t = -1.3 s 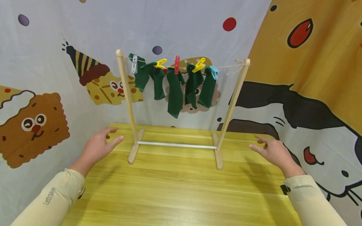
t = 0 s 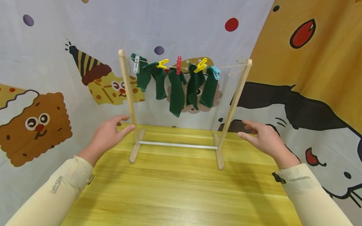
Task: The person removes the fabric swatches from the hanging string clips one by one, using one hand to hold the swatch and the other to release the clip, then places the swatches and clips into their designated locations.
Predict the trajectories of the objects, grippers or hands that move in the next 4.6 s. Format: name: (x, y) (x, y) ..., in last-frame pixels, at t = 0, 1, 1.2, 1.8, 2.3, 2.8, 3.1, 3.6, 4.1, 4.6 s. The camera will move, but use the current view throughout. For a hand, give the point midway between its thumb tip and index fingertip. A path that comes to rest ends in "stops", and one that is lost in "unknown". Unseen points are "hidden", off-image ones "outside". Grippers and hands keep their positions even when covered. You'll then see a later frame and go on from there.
left hand: (132, 122) (138, 112) (139, 110) (137, 102) (139, 94) (138, 90) stops
right hand: (242, 129) (218, 117) (213, 115) (184, 100) (157, 80) (135, 70) (132, 69) stops

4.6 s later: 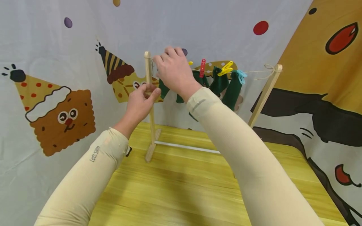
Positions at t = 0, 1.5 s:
left hand: (159, 89) (163, 72)
right hand: (156, 67) (165, 54)

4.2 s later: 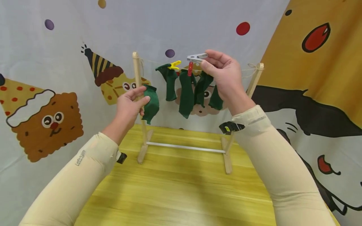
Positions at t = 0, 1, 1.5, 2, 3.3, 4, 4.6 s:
small green fabric swatch: (151, 104) (147, 123) (145, 135) (147, 148) (149, 171) (145, 175) (145, 175)
white clothespin: (196, 58) (234, 105) (245, 125) (249, 139) (239, 158) stops
left hand: (149, 91) (145, 112) (145, 125) (147, 138) (150, 163) (146, 168) (146, 169)
right hand: (204, 56) (241, 107) (252, 126) (255, 141) (244, 159) (243, 161) (243, 163)

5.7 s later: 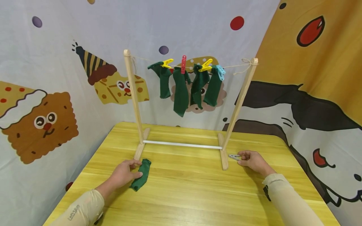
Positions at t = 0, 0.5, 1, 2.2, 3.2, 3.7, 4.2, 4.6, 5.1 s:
left hand: (142, 170) (140, 167) (136, 161) (131, 138) (138, 110) (144, 100) (144, 85) (146, 78) (150, 71)
right hand: (239, 159) (240, 158) (245, 156) (257, 141) (271, 108) (270, 89) (257, 60) (219, 49) (178, 52)

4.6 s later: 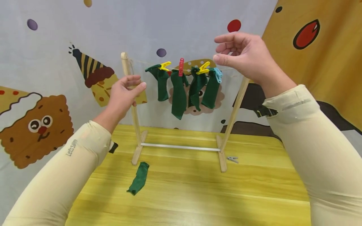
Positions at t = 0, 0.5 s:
left hand: (143, 80) (148, 73)
right hand: (217, 51) (176, 54)

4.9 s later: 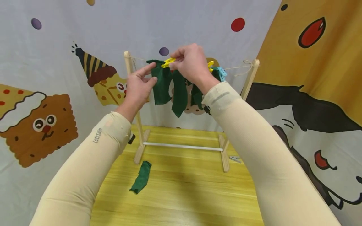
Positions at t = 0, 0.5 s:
yellow clothespin: (169, 62) (171, 53)
right hand: (171, 59) (176, 50)

